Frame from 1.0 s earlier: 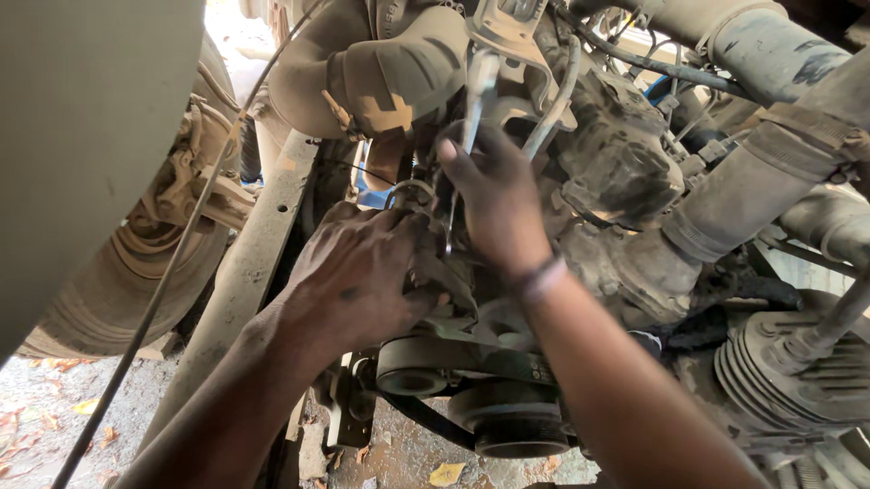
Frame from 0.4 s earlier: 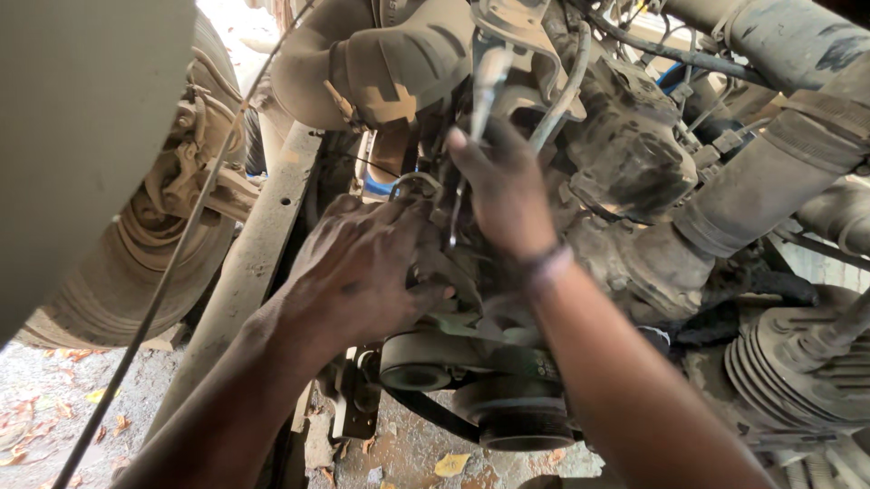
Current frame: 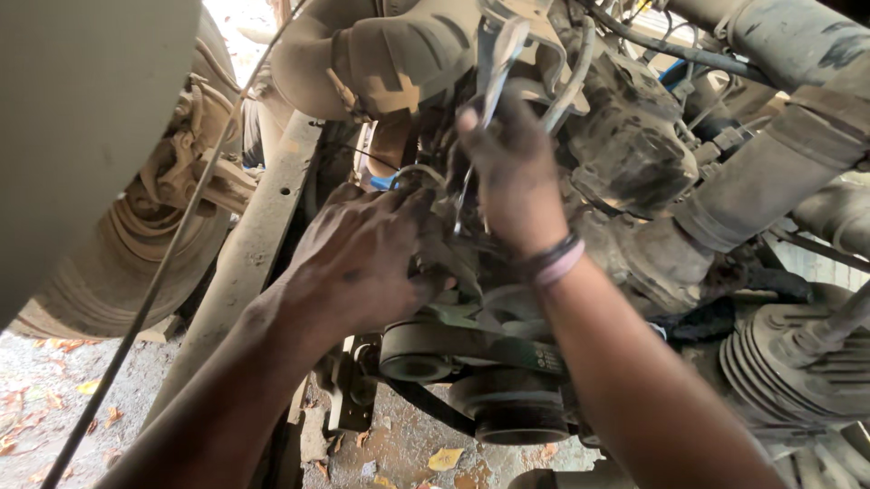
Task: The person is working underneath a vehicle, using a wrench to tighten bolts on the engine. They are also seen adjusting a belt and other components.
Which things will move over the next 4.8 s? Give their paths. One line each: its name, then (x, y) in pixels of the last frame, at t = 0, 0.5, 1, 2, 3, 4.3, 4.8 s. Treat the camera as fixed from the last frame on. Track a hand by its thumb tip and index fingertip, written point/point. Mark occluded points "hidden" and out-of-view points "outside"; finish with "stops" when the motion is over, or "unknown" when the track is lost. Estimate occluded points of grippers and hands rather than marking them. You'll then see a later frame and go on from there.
silver combination wrench: (481, 129) (486, 121) (487, 122) (458, 147) (492, 143) (496, 144) (528, 165)
left hand: (447, 289)/(433, 195) (449, 287)/(431, 198) (444, 290)/(433, 198) (445, 283)/(422, 228) (441, 276)/(427, 184) (446, 284)/(438, 213) (442, 282)/(432, 223)
right hand: (468, 125)/(470, 123) (472, 112)/(467, 107) (470, 113)/(469, 104) (440, 127)/(443, 134) (488, 132)/(493, 83) (488, 198)/(470, 168) (538, 97)/(504, 111)

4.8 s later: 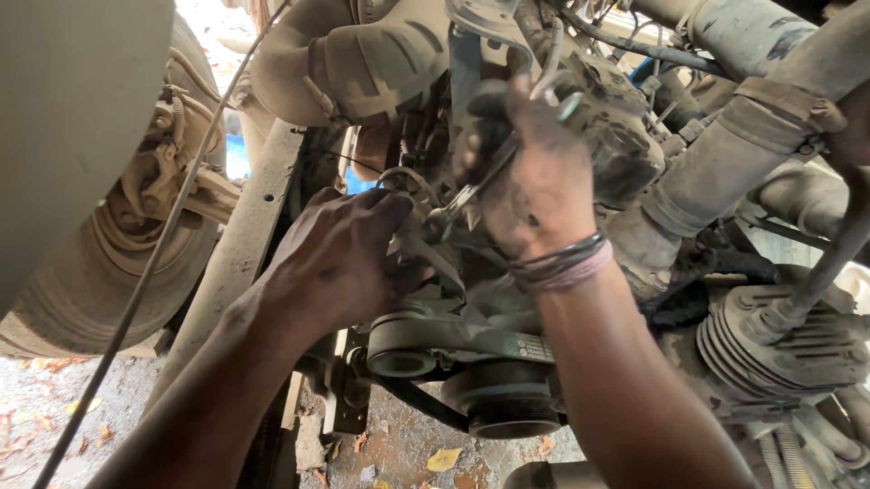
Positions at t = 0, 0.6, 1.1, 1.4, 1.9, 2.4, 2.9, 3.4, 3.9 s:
silver combination wrench: (503, 156) (476, 142) (481, 126) (466, 138) (458, 139) (462, 127) (497, 134) (451, 129) (430, 127)
left hand: (427, 272)/(415, 215) (423, 275)/(414, 212) (428, 278)/(417, 227) (429, 277)/(411, 227) (433, 278)/(350, 182) (429, 280)/(353, 212) (429, 278)/(364, 197) (420, 282)/(361, 218) (424, 277)/(356, 212)
right hand: (509, 91)/(478, 106) (478, 41)/(466, 97) (487, 25)/(475, 76) (465, 64)/(461, 100) (466, 53)/(463, 51) (467, 43)/(463, 45) (529, 31)/(516, 54) (450, 49)/(444, 74) (403, 42)/(400, 68)

